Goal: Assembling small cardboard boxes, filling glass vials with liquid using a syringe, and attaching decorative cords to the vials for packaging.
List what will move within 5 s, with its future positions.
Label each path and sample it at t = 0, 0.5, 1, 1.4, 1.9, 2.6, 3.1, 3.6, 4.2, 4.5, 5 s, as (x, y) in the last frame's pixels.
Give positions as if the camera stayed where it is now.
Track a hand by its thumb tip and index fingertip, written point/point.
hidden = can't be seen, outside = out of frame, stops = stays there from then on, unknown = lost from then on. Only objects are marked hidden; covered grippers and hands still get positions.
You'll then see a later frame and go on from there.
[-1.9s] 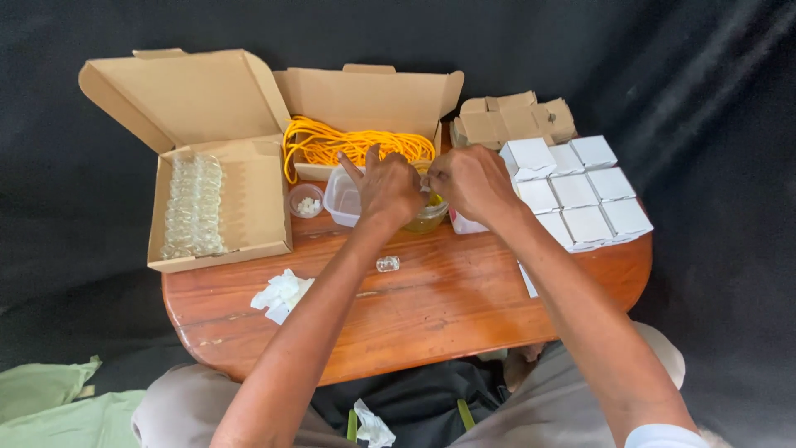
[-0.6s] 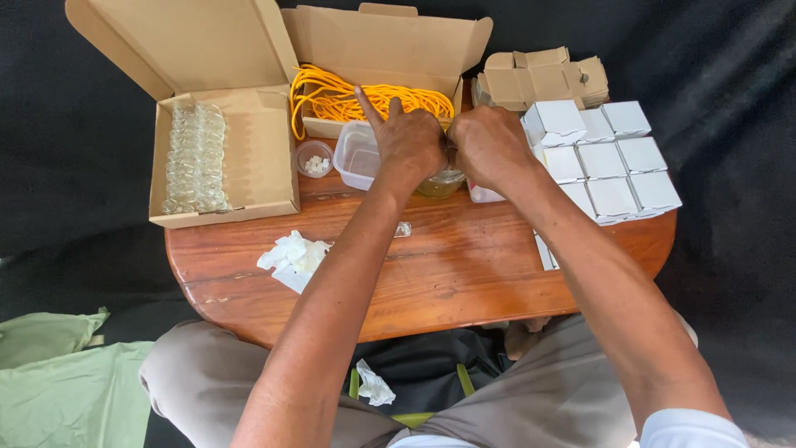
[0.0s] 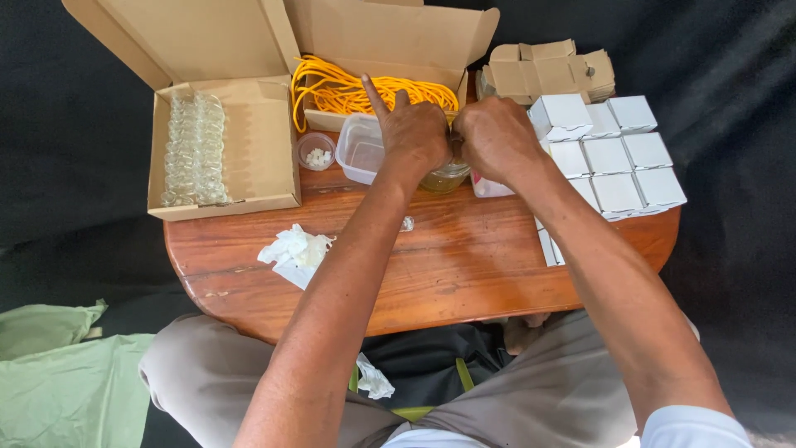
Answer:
clear plastic syringe: (453, 141) (453, 136) (455, 138) (457, 139) (464, 130) (473, 114) (484, 121) (529, 175) (506, 207) (503, 209) (495, 212)
small glass vial: (407, 224) (407, 224) (407, 224) (407, 224) (407, 224) (407, 224) (407, 224) (438, 233) (449, 234) stops
left hand: (442, 144)/(435, 148) (445, 141)/(436, 145) (438, 146)/(436, 148) (442, 148)/(437, 150) (461, 146)/(459, 134) (450, 129)/(449, 113) (407, 247)/(392, 208) (441, 247)/(444, 228) (452, 252)/(454, 234) (456, 258)/(454, 243) (454, 258)/(455, 244)
right hand: (468, 146)/(473, 146) (462, 140)/(465, 139) (471, 128)/(469, 129) (476, 123)/(471, 119) (489, 109)/(492, 109) (476, 120)/(497, 46) (482, 130)/(506, 61) (530, 168)/(570, 123) (495, 213)/(544, 161) (492, 217)/(553, 165) (485, 222)/(541, 168)

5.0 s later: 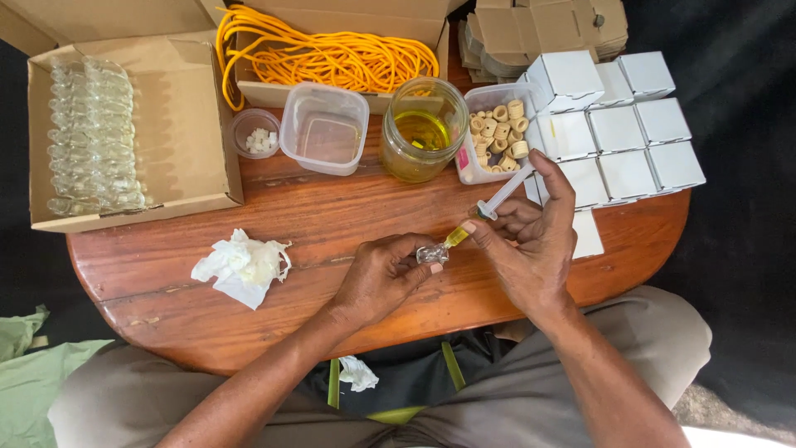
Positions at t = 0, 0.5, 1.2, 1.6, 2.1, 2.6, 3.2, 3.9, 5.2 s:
right hand: (471, 224)/(543, 156) (466, 225)/(533, 158) (469, 228)/(527, 164) (471, 227)/(527, 163) stops

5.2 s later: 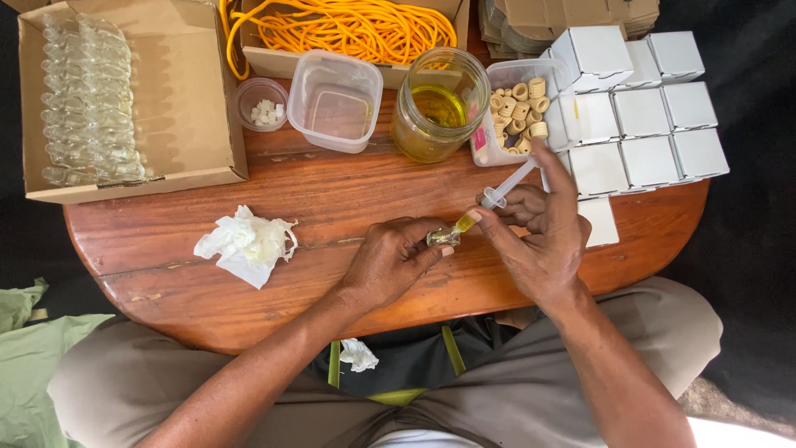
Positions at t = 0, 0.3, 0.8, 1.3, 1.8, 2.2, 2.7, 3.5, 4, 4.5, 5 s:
right hand: (484, 211)/(546, 145) (482, 211)/(536, 147) (483, 211)/(530, 148) (486, 210)/(535, 149) (484, 211)/(527, 150) (482, 212)/(523, 152) (483, 213)/(525, 155) (481, 211)/(522, 154) (481, 212)/(517, 156) (481, 211)/(521, 148) (483, 208)/(512, 152)

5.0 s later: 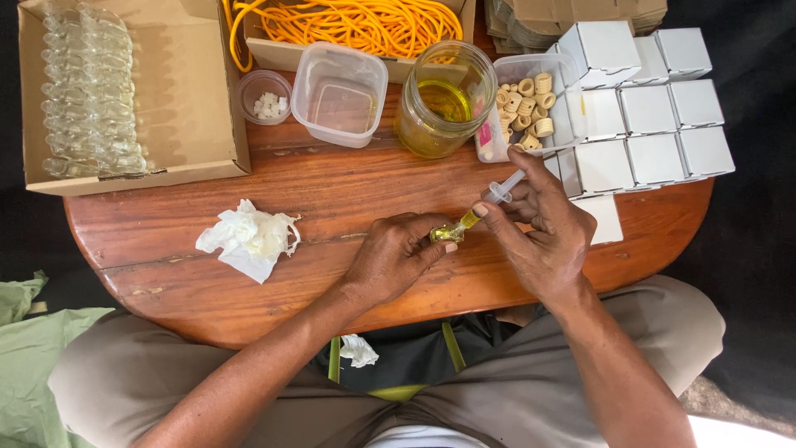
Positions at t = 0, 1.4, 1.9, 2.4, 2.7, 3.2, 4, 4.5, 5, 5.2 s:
right hand: (488, 203)/(519, 148) (492, 205)/(529, 146) (486, 203)/(513, 152) (487, 206)/(514, 153) (487, 204)/(511, 156) (493, 207)/(528, 150) (490, 202)/(514, 152) (488, 201)/(507, 158) (487, 204)/(516, 154) (489, 204)/(505, 160)

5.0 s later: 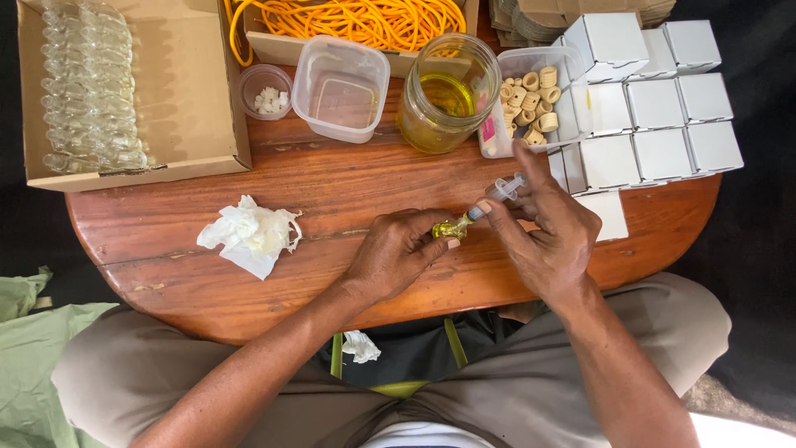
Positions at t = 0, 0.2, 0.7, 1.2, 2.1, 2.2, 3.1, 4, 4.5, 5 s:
clear plastic syringe: (490, 202) (488, 202) (489, 203) (539, 170) (462, 70) (456, 77) (455, 78) (456, 80) (458, 80) (480, 77)
small glass vial: (448, 229) (448, 229) (448, 228) (430, 217) stops
left hand: (446, 239)/(455, 215) (446, 238)/(456, 214) (449, 240)/(457, 215) (437, 226)/(436, 201) (443, 103)/(457, 75) (433, 100)/(450, 78) (428, 85)/(425, 76) (435, 95)/(436, 92) (431, 85)/(434, 83) (464, 95)/(473, 81)
right hand: (490, 201)/(520, 150) (492, 200)/(509, 157) (487, 199)/(500, 164) (543, 173)/(567, 134) (469, 78)/(459, 51) (467, 76)/(453, 61) (475, 86)/(482, 95) (463, 77)/(479, 95) (470, 87)/(483, 93) (521, 65)/(528, 60)

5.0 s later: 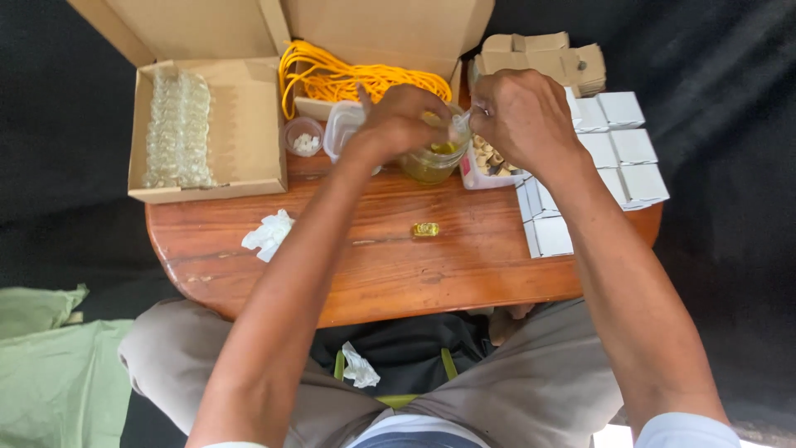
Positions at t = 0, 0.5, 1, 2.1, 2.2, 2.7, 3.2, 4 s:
clear plastic syringe: (458, 124) (472, 128) (463, 117) (453, 104) (454, 104) (461, 99) (472, 117) (497, 184)
left hand: (447, 136)/(454, 128) (435, 104)/(442, 104) (454, 127)/(456, 120) (456, 97)/(460, 121) (455, 96)/(461, 118) (463, 91)/(464, 117) (430, 147)/(425, 139) (424, 236)/(426, 223)
right hand: (485, 117)/(489, 114) (504, 123)/(503, 118) (483, 107)/(483, 101) (470, 96)/(464, 53) (472, 92)/(464, 54) (468, 98)/(471, 48) (482, 115)/(482, 76) (507, 176)/(509, 150)

